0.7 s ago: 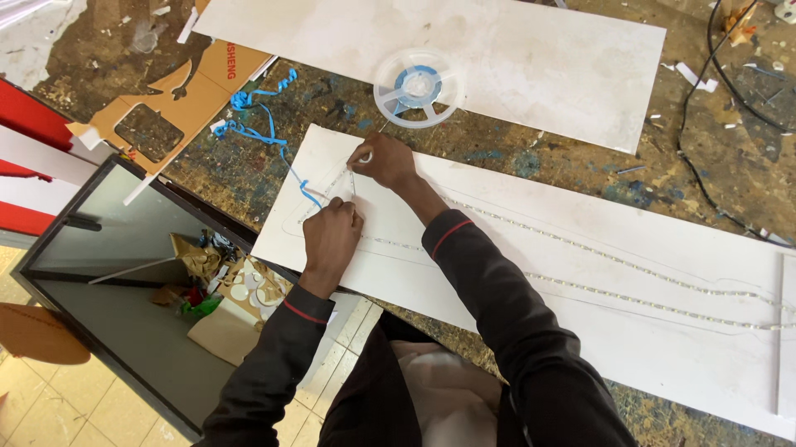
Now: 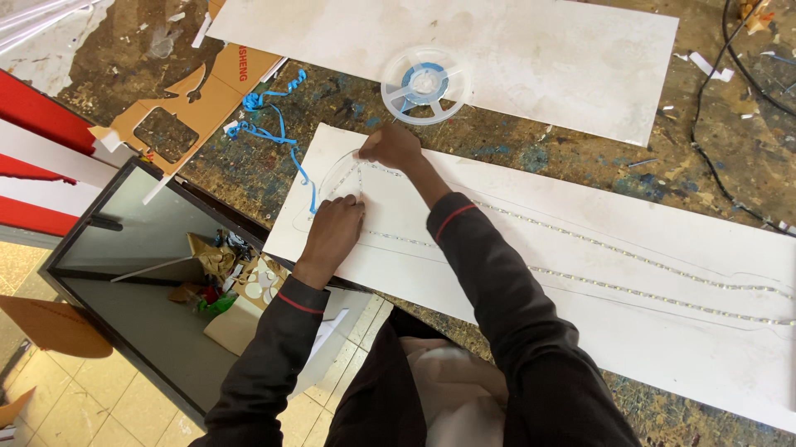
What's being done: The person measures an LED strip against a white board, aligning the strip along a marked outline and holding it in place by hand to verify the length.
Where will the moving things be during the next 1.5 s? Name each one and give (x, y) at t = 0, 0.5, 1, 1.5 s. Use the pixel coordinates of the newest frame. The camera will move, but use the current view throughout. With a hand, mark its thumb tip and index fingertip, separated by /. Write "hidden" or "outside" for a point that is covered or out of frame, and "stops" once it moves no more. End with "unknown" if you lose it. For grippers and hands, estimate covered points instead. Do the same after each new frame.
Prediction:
white LED strip: (359, 180) (360, 182) (351, 173) (345, 166)
left hand: (358, 216)/(360, 212) (367, 217)/(362, 210) (334, 184)/(336, 178) (290, 179)/(307, 167)

